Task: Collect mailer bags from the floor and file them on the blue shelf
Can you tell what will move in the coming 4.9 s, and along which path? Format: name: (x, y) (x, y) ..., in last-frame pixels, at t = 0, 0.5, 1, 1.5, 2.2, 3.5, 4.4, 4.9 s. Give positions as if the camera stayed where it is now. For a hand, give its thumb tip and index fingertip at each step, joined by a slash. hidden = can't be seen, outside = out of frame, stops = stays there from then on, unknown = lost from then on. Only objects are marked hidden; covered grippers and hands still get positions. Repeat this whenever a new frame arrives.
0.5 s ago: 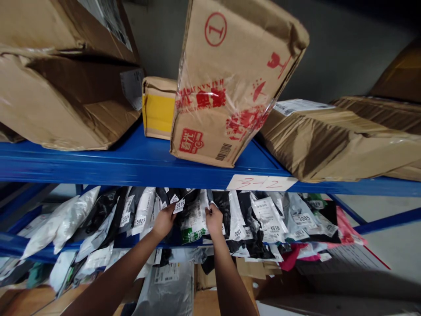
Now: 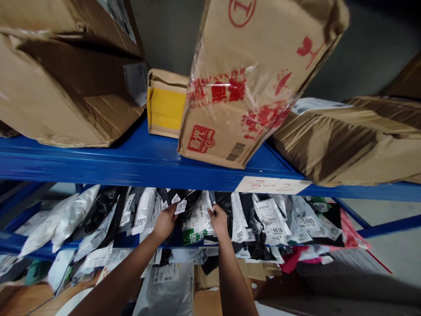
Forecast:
black and green mailer bag with large white label: (199, 219) (199, 221) (199, 221) (201, 222) (194, 221) (180, 225) (183, 233) (185, 226)
black mailer bag with small number sticker: (178, 212) (179, 213) (179, 214) (173, 214) (173, 210) hidden hidden (167, 205)
left hand: (174, 212)/(180, 203) (175, 214)/(181, 204) (175, 215)/(183, 205) (189, 227)/(196, 217) (168, 230)/(180, 216) (189, 200)/(185, 201) (194, 207)/(193, 209) (183, 195)/(184, 195)
right hand: (209, 207)/(214, 214) (209, 208)/(214, 215) (208, 207)/(214, 214) (209, 207)/(213, 214) (201, 219)/(204, 204) (187, 226)/(191, 217) (194, 228)/(194, 228) (198, 225)/(198, 226)

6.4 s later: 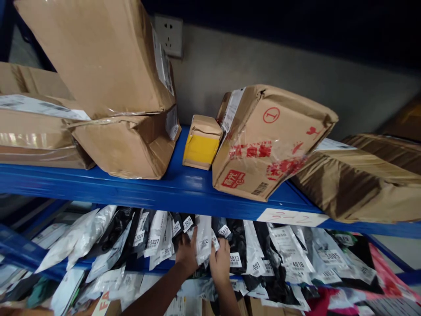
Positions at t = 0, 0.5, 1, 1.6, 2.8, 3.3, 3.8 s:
bunch of white plastic mailer bags: (80, 236) (80, 236) (80, 236) (80, 236) hidden hidden (109, 228)
left hand: (196, 261)/(193, 228) (193, 225)/(194, 219) (196, 217)/(196, 210) (195, 261)/(192, 231) unknown
right hand: (215, 240)/(213, 241) (201, 246)/(197, 235) (206, 247)/(198, 233) (198, 228)/(204, 220) (203, 233)/(206, 226) (199, 234)/(197, 226) (198, 238)/(203, 231)

